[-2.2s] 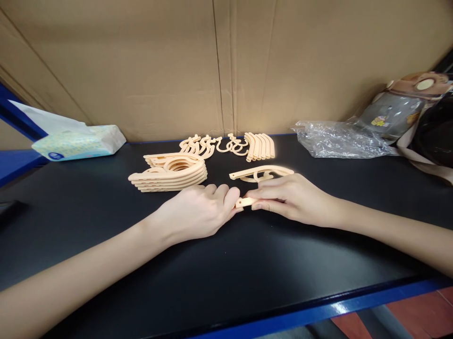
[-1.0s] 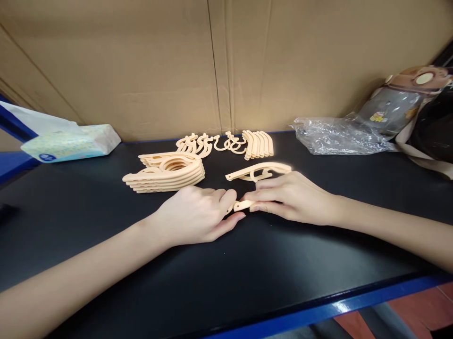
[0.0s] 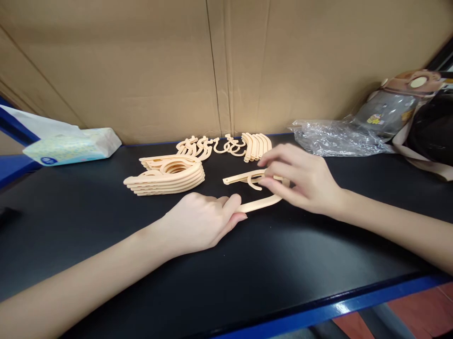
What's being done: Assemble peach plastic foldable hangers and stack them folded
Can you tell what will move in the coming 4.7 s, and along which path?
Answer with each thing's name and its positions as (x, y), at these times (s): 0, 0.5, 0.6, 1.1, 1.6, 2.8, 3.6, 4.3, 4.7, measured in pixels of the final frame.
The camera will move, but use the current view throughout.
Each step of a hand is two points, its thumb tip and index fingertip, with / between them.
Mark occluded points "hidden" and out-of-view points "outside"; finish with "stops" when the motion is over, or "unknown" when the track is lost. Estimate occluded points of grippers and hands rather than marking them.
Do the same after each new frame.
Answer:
peach foldable hanger: (263, 186) (269, 190) (270, 190) (271, 192) (265, 192) (254, 194) (233, 207) (223, 206) (221, 203)
small peach hanger end piece: (199, 208) (182, 207) (186, 204) (237, 206) (249, 198) (235, 190) stops
small peach hanger end piece: (249, 181) (249, 181) (249, 181) (249, 181) (249, 181) (249, 181) (249, 181) (266, 181) (267, 181)
left hand: (245, 212)/(227, 217) (234, 235)/(229, 237) (231, 230)/(234, 233) (244, 227)/(251, 215) (228, 216)/(254, 213) (233, 199)/(227, 191) (228, 198)/(229, 189) (226, 192)/(228, 193) (215, 193)/(224, 195)
right hand: (262, 182)/(265, 186) (265, 175)/(258, 179) (266, 175)/(257, 177) (268, 173)/(259, 176) (267, 175)/(259, 177) (255, 192)/(250, 188) (251, 207)/(243, 208) (268, 172)/(280, 175) (275, 173)/(275, 177)

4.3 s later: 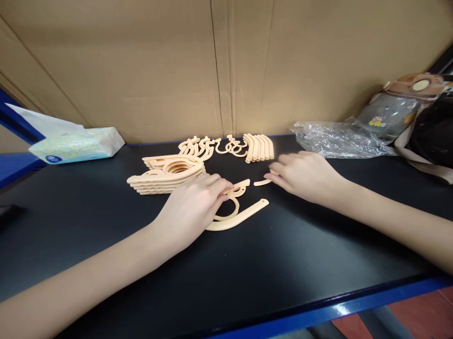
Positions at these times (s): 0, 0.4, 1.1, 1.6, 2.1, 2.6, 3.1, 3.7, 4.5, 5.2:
peach foldable hanger: (225, 205) (222, 202) (231, 200) (231, 193) stops
small peach hanger end piece: (238, 191) (236, 188) (239, 185) (241, 182) (239, 179) (238, 179) (238, 182) stops
small peach hanger end piece: (268, 181) (269, 182) (271, 183) (265, 177) (268, 186) (266, 185) (267, 187) (264, 194) (267, 187) (268, 190)
left hand: (228, 192)/(230, 192) (217, 192)/(225, 195) (244, 214)/(241, 212) (239, 203)/(235, 209) (238, 201)/(235, 206) (239, 200)/(235, 205) (240, 204)/(244, 203) (242, 204)/(243, 208) (242, 204)/(240, 207) (242, 206)/(240, 211)
right hand: (269, 173)/(282, 176) (276, 173)/(276, 177) (263, 186)/(266, 186) (261, 182)/(265, 184) (257, 192)/(270, 197) (254, 195)/(270, 197) (256, 195)/(273, 199) (257, 200)/(268, 196) (255, 197)/(275, 198) (256, 197)/(274, 201)

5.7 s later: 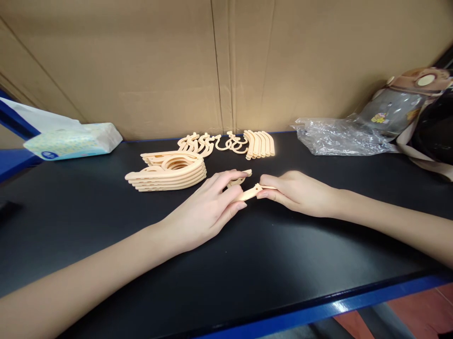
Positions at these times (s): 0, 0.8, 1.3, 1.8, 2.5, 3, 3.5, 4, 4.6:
small peach hanger end piece: (269, 187) (267, 191) (270, 190) (271, 186) (269, 192) (269, 195) (272, 198) (275, 196) (248, 205)
left hand: (243, 203)/(242, 204) (242, 202)/(246, 200) (244, 202)/(250, 197) (244, 203)/(244, 202) (243, 203)/(245, 206) (244, 204)/(245, 207) (243, 206)/(246, 206) (238, 195)/(240, 199) (232, 195)/(238, 181)
right hand: (257, 193)/(274, 197) (258, 196)/(270, 194) (256, 195)/(273, 198) (257, 197)/(277, 197) (258, 198)/(270, 194) (259, 199)/(273, 191) (259, 201)/(273, 195) (265, 201)/(273, 199) (268, 216)/(259, 223)

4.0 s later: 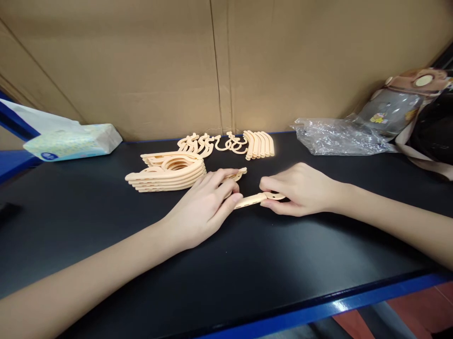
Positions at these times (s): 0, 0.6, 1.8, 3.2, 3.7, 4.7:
peach foldable hanger: (230, 193) (227, 197) (228, 198) (259, 204) (253, 200) (247, 186)
small peach hanger end piece: (236, 177) (235, 174) (240, 180) (253, 183) (235, 192) hidden
small peach hanger end piece: (275, 196) (248, 204) (243, 210) (240, 192) (235, 207) (230, 197)
left hand: (238, 194)/(240, 199) (232, 195)/(238, 181) (240, 200)/(243, 186) (235, 202)/(244, 184) (247, 219)/(245, 175) (241, 203)/(246, 163)
right hand: (265, 201)/(273, 199) (268, 216)/(259, 222) (266, 222)/(252, 228) (257, 190)/(260, 187) (259, 181)/(260, 180) (269, 157)/(270, 189)

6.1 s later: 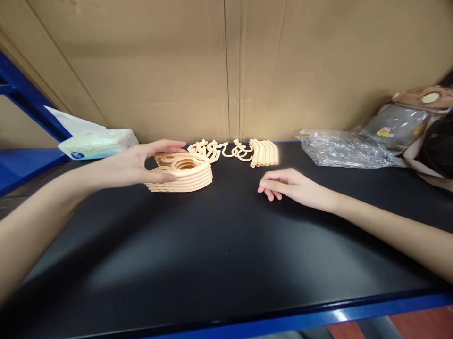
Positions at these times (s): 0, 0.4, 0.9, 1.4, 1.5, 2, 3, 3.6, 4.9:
pair of curved peach hanger arms: (274, 152) (274, 152) (274, 152) (274, 152) (274, 152) (274, 152) (274, 152) (274, 152) (276, 195)
left hand: (181, 173)/(185, 145) (171, 178)/(180, 144) (163, 177)/(171, 145) (185, 162)/(183, 131) (211, 180)/(213, 151) (237, 226)/(249, 202) (236, 224)/(248, 202) (236, 224)/(249, 203) (232, 210)/(238, 179)
right hand: (260, 184)/(262, 196) (260, 186)/(262, 197) (260, 187)/(262, 198) (260, 188)/(261, 197) (260, 188)/(261, 197) (274, 159)/(274, 168) (261, 138)/(276, 146) (249, 146)/(269, 150) (268, 197)/(273, 200)

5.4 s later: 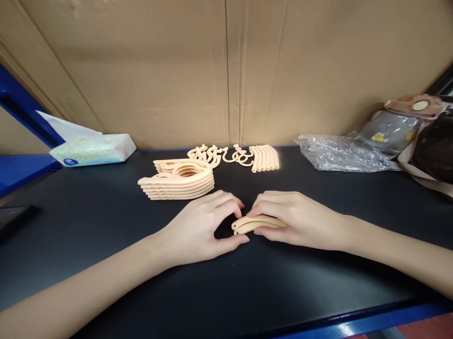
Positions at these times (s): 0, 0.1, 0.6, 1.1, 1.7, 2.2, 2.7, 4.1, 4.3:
pair of curved peach hanger arms: (269, 222) (269, 225) (273, 237) stops
peach hanger hook: (241, 155) (241, 155) (241, 155) (241, 155) (237, 148) (240, 200) (232, 206) (236, 205) (236, 205)
left hand: (247, 238)/(240, 225) (247, 242)/(240, 227) (234, 217)/(248, 201) (233, 218)/(246, 202) (233, 218)/(246, 202) (233, 215)/(241, 193) (225, 213)/(236, 209) unknown
right hand: (259, 233)/(249, 226) (259, 236)/(248, 229) (258, 210)/(252, 201) (254, 150)/(251, 152) (246, 152)/(243, 153) (248, 205)/(250, 209) (234, 216)/(243, 218) (279, 189)/(282, 194) (278, 189)/(281, 195)

